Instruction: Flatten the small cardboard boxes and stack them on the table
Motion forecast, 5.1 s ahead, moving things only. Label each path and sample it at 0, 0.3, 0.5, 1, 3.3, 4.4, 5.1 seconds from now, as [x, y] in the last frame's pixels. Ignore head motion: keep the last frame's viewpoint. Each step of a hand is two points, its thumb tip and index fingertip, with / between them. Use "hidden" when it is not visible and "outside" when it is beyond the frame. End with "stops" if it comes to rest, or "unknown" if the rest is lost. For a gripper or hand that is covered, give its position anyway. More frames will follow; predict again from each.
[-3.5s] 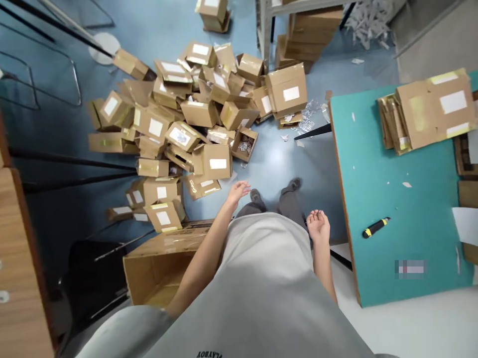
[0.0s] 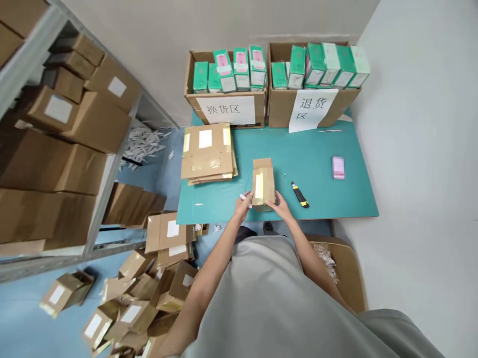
small taped cardboard box: [263, 183] [266, 188] [267, 188] [267, 187] [261, 186] [250, 177] [207, 155]
crumpled white packing paper: [243, 198] [237, 194] [243, 186] [238, 188] stops
left hand: [253, 190]/[251, 191] [244, 191]/[237, 181] [248, 185]/[246, 174] [259, 189]/[259, 179] unknown
right hand: [266, 200]/[272, 187] [268, 198]/[278, 183] [269, 197]/[276, 183] [267, 194]/[275, 186] [280, 191]/[283, 197] [269, 170]/[266, 167] [242, 159]/[241, 155]

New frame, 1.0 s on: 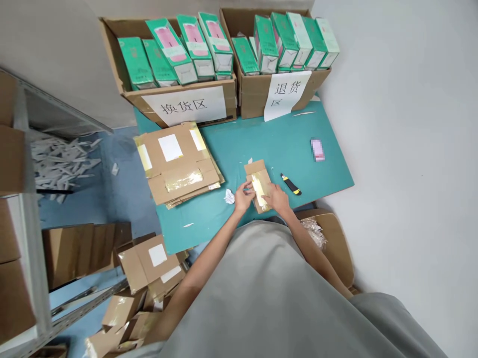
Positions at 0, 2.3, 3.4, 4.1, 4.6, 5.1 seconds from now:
small taped cardboard box: [259, 186] [258, 188] [243, 181] [180, 165] stops
crumpled white packing paper: [229, 196] [229, 196] [229, 196] [229, 196] [242, 180] [251, 193]
right hand: [265, 195]/[269, 185] [282, 191]/[284, 196] [270, 176]/[261, 170] [226, 164]/[222, 159] [244, 180]/[240, 165] [259, 198]/[251, 180]

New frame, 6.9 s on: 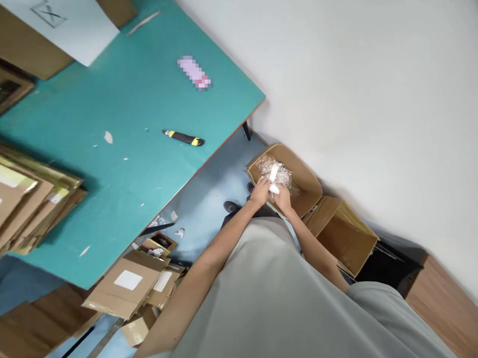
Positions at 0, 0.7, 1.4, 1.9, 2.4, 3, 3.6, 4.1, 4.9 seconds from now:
crumpled white packing paper: [274, 181] [301, 179] hidden hidden hidden hidden hidden hidden hidden
left hand: [267, 190]/[271, 186] [290, 187]/[297, 179] [250, 203]/[249, 196] [233, 276]/[229, 270] [261, 282]/[260, 280] [270, 263]/[268, 262] [284, 268]/[281, 266] [295, 272]/[293, 269] [262, 278]/[262, 277]
right hand: [274, 191]/[271, 189] [300, 190]/[305, 181] [268, 186]/[265, 184] [223, 246]/[220, 244] [213, 282]/[214, 278] [231, 297]/[231, 292] [260, 281]/[259, 277] [270, 275]/[269, 272] [264, 273]/[265, 267]

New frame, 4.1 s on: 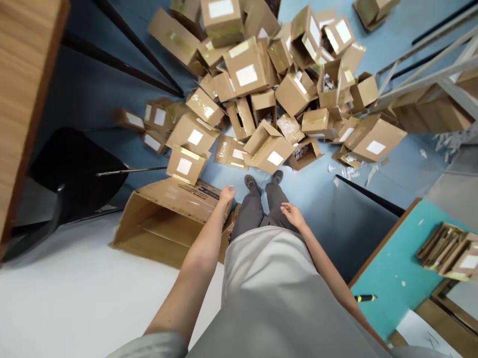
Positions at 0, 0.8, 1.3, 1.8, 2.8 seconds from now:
left hand: [236, 192]/[235, 188] [260, 157]/[259, 154] [274, 146]/[274, 142] [266, 113]/[260, 106] [247, 71]/[246, 75]
right hand: [281, 208]/[279, 206] [284, 204]/[281, 207] [293, 200]/[289, 202] [292, 201]/[288, 204] [275, 203]/[271, 208]

